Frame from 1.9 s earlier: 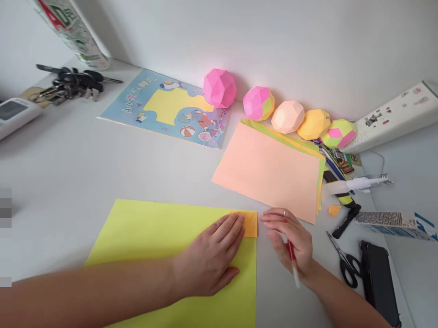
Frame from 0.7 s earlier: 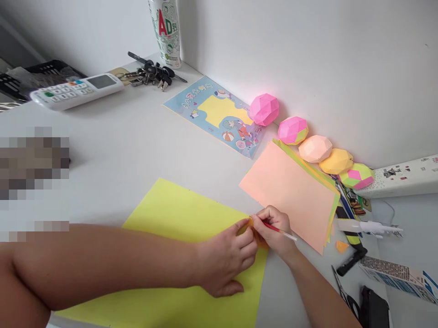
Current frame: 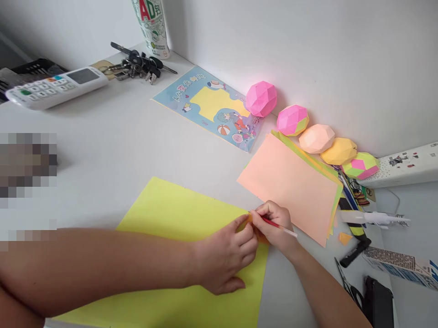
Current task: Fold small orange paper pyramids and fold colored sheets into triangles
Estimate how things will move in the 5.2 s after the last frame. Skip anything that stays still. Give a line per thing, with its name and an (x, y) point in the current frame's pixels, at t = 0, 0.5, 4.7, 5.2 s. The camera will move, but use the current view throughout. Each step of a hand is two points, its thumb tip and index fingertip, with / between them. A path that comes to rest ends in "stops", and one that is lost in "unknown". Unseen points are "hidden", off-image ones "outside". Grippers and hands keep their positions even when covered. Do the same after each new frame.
large yellow-green paper sheet: (177, 251) (177, 251) (188, 259) (172, 257)
small orange paper rectangle: (254, 228) (254, 229) (288, 251) (293, 249)
red pen refill: (274, 224) (274, 225) (294, 277) (297, 272)
left hand: (245, 286)/(254, 247) (246, 285)/(254, 247) outside/(215, 324) outside
right hand: (253, 213)/(259, 221) (252, 213)/(260, 221) (290, 254)/(283, 250) (293, 253)/(287, 249)

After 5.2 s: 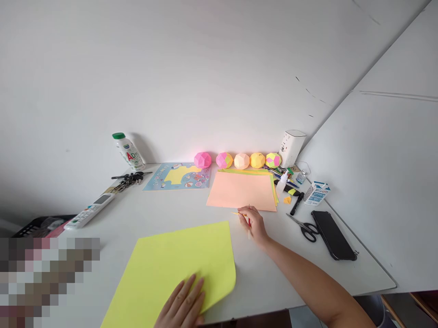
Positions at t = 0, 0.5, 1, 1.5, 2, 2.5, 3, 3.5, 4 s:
large yellow-green paper sheet: (179, 268) (182, 246) (184, 236) stops
small orange paper rectangle: (240, 213) (248, 208) (221, 245) (222, 235) (220, 239) (223, 241) stops
red pen refill: (249, 223) (257, 216) (236, 248) (244, 242) (242, 239) (246, 237) stops
left hand: (199, 315)/(207, 292) (214, 268)/(218, 251) (207, 254)/(214, 247) (217, 240)/(211, 240) (218, 241)/(217, 238) (217, 245)/(224, 235) (218, 246)/(225, 236) (218, 249)/(226, 237) (218, 250)/(225, 238)
right hand: (241, 215)/(238, 215) (250, 210)/(246, 208) (226, 249)/(228, 256) (230, 247)/(225, 239) (229, 240)/(223, 240) (233, 238)/(229, 237) (234, 240)/(230, 238) (233, 239)/(230, 240) (234, 240)/(232, 242)

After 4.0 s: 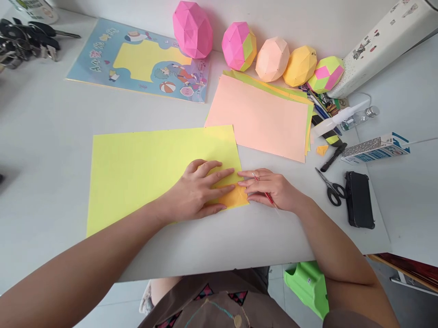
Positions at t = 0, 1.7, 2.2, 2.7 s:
red pen refill: (270, 198) (268, 210) (272, 204) (273, 205)

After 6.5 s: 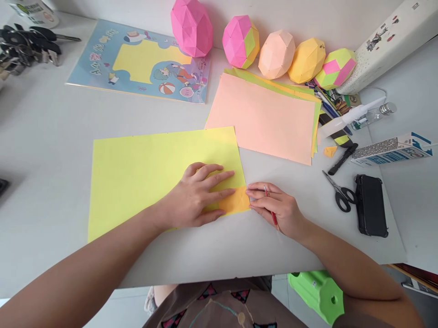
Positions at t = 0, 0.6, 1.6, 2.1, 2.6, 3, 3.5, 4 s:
red pen refill: hidden (273, 217) (249, 222) (247, 221) (247, 221) (247, 222) (247, 221) (251, 213)

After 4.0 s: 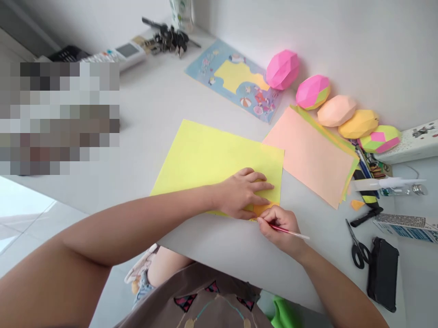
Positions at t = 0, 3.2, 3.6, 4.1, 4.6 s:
large yellow-green paper sheet: (222, 169) (222, 169) (222, 169) (229, 159) (226, 151)
small orange paper rectangle: (262, 210) hidden (369, 245) (378, 245) (380, 258)
red pen refill: (284, 231) (361, 221) (357, 218) (360, 216) (362, 220)
left hand: (257, 215)/(268, 205) (217, 264)/(236, 263) (219, 238)/(227, 214) (219, 207)/(222, 179) (257, 210)/(263, 188)
right hand: (260, 219)/(269, 228) (350, 213)/(350, 203) (352, 215)/(351, 205) (348, 212)/(351, 199) (358, 210)/(372, 197)

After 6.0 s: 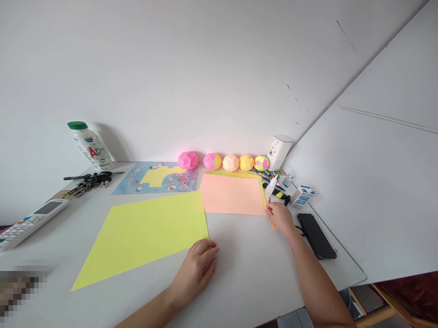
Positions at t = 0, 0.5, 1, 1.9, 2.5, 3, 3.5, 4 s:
small orange paper rectangle: (273, 226) (276, 220) (222, 254) (208, 244) (209, 244) (210, 244) (208, 246) (209, 248)
left hand: (213, 258)/(220, 254) (208, 251)/(216, 247) (213, 249)/(217, 242) (209, 248)/(217, 257) (215, 251)/(216, 259) (213, 250)/(211, 262) (212, 249)/(211, 251) (213, 249)/(211, 256)
right hand: (269, 209)/(266, 211) (276, 214)/(274, 209) (226, 235)/(226, 233) (220, 251)/(219, 253) (218, 248)/(223, 255) (221, 244)/(225, 244) (220, 250)/(217, 249) (218, 253)/(210, 250)

